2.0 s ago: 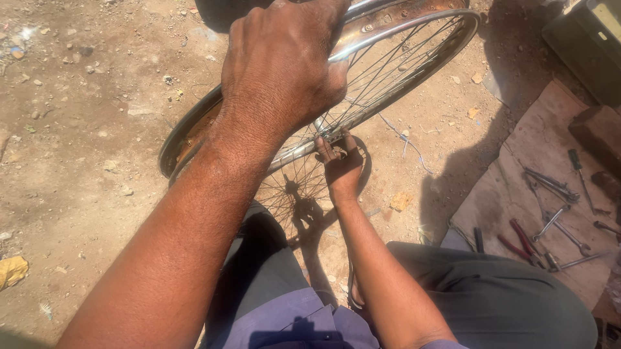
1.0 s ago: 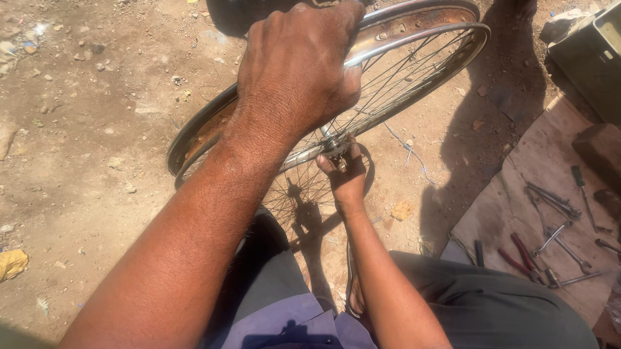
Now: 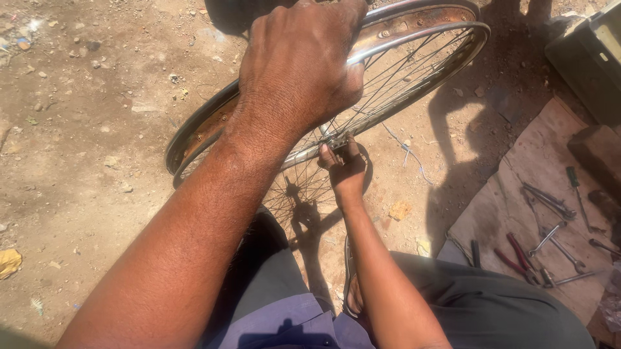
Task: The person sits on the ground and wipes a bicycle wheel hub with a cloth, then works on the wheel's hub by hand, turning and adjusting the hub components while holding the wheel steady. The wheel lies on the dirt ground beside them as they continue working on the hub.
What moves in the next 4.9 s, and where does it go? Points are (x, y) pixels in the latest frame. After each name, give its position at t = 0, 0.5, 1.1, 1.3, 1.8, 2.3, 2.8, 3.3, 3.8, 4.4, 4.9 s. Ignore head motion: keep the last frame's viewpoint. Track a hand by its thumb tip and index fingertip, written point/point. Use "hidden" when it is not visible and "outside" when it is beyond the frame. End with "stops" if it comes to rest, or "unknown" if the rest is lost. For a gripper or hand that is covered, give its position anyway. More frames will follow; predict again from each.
spoked metal bicycle wheel: (326, 128) (326, 129) (304, 133) (282, 162) (261, 186) (261, 185) (260, 184) (261, 184) (261, 183) (260, 184) (255, 186)
dark round freewheel sprocket: (337, 144) (333, 149) (319, 154) (298, 168) (284, 181) stops
left hand: (335, 52)/(352, 7) (339, 57)/(351, 10) (211, 30)/(195, 30) (173, 94)/(162, 79) (231, 175)/(221, 163) (279, 181)/(271, 181) (281, 178)/(271, 177) (282, 179)/(271, 180) (281, 185)/(272, 182) (283, 178)/(272, 180) (261, 143)/(250, 136)
right hand: (328, 144)/(335, 142) (354, 145)/(343, 144) (334, 150)/(329, 153) (309, 159)/(306, 167) (292, 173)/(290, 178) (295, 169)/(294, 175) (298, 174)/(297, 179) (304, 186)/(306, 188) (297, 181)/(299, 177) (299, 190)/(302, 196) (291, 190)/(292, 166)

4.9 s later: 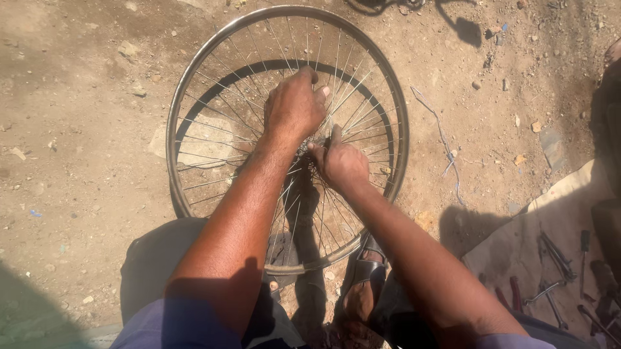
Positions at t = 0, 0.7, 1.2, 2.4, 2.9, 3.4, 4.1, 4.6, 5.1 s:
spoked metal bicycle wheel: (290, 142) (289, 145) (291, 145) (292, 143) (291, 142) (280, 149) (279, 157) (281, 160) (281, 163)
left hand: (324, 92)/(310, 80) (288, 64)/(265, 46) (292, 75)/(271, 59) (302, 101)/(284, 84) (338, 112)/(322, 95) (356, 172)/(350, 141) (339, 144)/(333, 122) (338, 167)/(348, 148) (337, 171)/(352, 148)
right hand: (325, 160)/(333, 134) (315, 174)/(319, 125) (314, 153)/(332, 147) (315, 166)/(324, 137) (354, 125)/(352, 132) (326, 167)/(325, 158) (321, 169)/(319, 169) (329, 171)/(327, 168) (325, 175)/(324, 174)

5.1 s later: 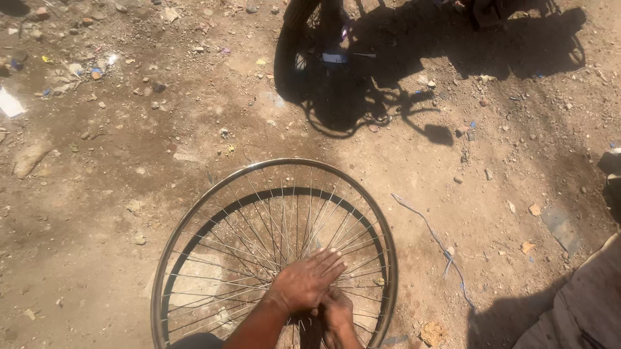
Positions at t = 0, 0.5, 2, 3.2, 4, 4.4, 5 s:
left hand: (328, 286)/(341, 260) (321, 264)/(324, 238) (322, 269)/(332, 248) (320, 275)/(328, 252) (334, 271)/(330, 245) (327, 266)/(329, 243) (335, 284)/(339, 259)

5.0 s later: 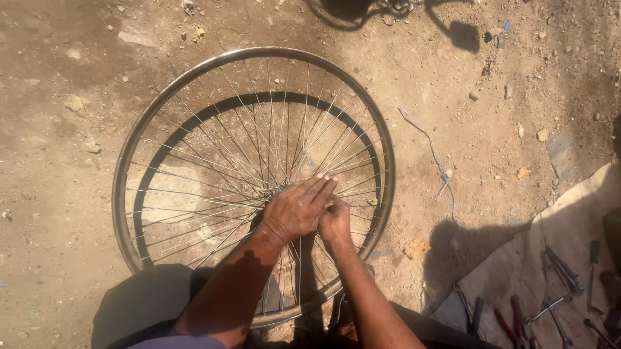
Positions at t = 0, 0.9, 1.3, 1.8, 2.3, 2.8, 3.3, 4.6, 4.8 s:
left hand: (326, 201)/(332, 177) (319, 196)/(331, 180) (311, 218)/(333, 201) (317, 203)/(331, 188) (314, 188)/(321, 170) (312, 216)/(334, 193) (316, 197)/(331, 184) (310, 200)/(325, 185) (312, 198)/(322, 180)
right hand: (322, 200)/(316, 196) (313, 201)/(309, 201) (308, 212)/(306, 207) (310, 204)/(308, 201) (308, 198)/(303, 200) (314, 203)/(308, 204) (314, 195)/(309, 198) (309, 204)/(306, 202) (309, 207)/(306, 204)

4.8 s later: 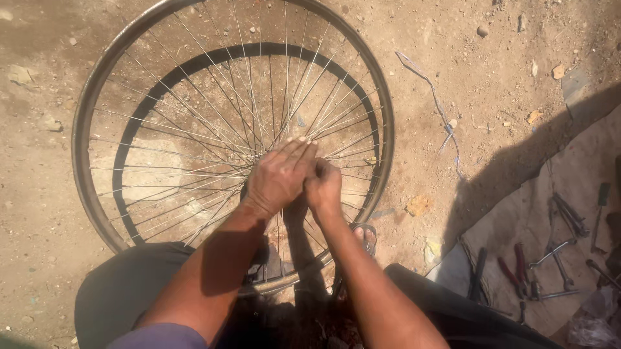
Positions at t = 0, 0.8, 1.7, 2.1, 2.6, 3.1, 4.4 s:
spoked metal bicycle wheel: (237, 145) (243, 141) (253, 141) (262, 149) (258, 146) (254, 141) (252, 140)
left hand: (305, 161)/(314, 142) (301, 153)/(302, 133) (308, 162)/(314, 142) (314, 157)/(320, 143) (313, 148)/(320, 130) (313, 163)/(328, 146) (311, 170)/(322, 154)
right hand: (304, 172)/(301, 169) (300, 163)/(298, 164) (307, 164)/(304, 164) (312, 159)/(308, 159) (310, 148)/(307, 150) (311, 159)/(305, 160) (308, 157)/(303, 164)

